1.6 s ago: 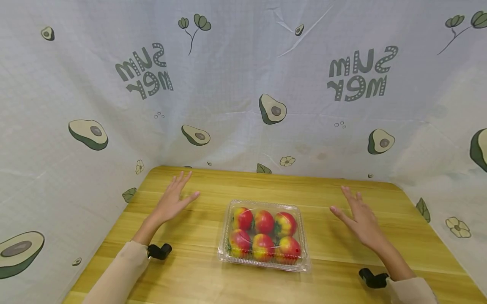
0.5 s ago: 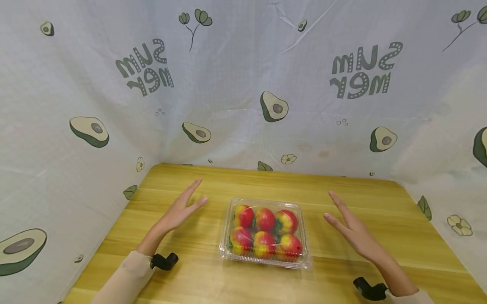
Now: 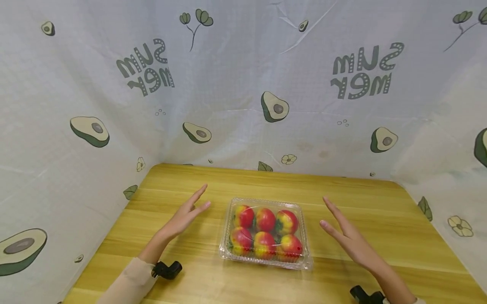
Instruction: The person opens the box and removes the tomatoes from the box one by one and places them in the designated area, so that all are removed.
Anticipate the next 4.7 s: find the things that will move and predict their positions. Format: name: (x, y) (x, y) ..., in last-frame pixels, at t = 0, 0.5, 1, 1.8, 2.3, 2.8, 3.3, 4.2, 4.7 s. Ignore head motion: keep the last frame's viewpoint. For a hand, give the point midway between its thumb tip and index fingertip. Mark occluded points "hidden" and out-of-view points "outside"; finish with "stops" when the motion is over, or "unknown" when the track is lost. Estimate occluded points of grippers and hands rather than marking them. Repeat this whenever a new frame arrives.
left hand: (216, 194) (217, 197) (217, 201) (219, 216) (219, 226) (222, 236) (226, 243) (229, 246) (230, 249)
right hand: (333, 210) (324, 213) (316, 218) (299, 231) (288, 237) (281, 240) (278, 243) (274, 247) (272, 247)

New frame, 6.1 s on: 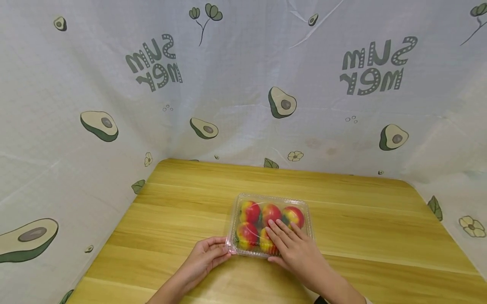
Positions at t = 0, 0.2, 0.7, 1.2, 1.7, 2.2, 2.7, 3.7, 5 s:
right hand: (275, 245) (276, 245) (276, 245) (276, 245) (276, 245) (276, 246) (277, 245) (278, 242) (285, 224)

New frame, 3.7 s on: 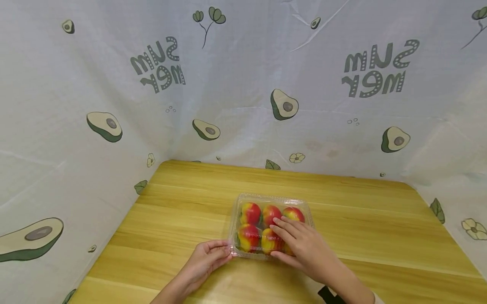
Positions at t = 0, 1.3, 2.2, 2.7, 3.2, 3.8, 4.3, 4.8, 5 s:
right hand: (279, 243) (287, 225) (296, 210) (304, 200) (315, 192) (325, 185) (327, 176) (328, 171) (328, 170)

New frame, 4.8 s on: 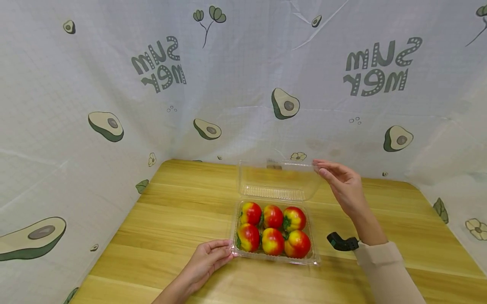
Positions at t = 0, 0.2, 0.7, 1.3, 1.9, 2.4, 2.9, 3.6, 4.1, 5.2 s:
right hand: (329, 171) (329, 170) (327, 166) (326, 166) (324, 172) (320, 174) (318, 173) (317, 173) (316, 175) (312, 182)

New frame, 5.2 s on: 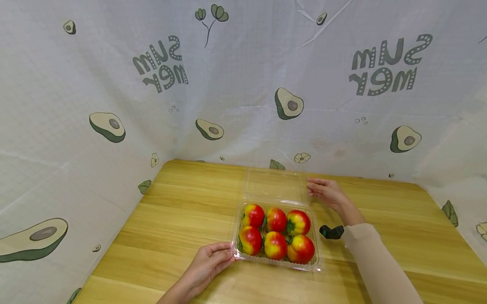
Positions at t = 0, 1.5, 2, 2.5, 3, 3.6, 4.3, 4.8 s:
left hand: (242, 252) (240, 249) (237, 236) (238, 225) (239, 217) (243, 212) (246, 214) (248, 215)
right hand: (316, 183) (322, 184) (326, 184) (329, 184) (332, 189) (330, 203) (319, 221) (314, 233)

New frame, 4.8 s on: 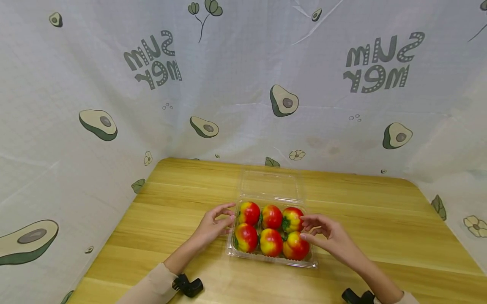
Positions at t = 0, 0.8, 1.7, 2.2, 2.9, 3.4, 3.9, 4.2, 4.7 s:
red and yellow tomato: (296, 246) (296, 246) (296, 246) (297, 246) (297, 245) (298, 244) (299, 242) (299, 239) (304, 235)
right hand: (310, 229) (307, 239) (304, 247) (304, 247) (306, 246) (308, 243) (311, 241) (313, 237) (319, 234)

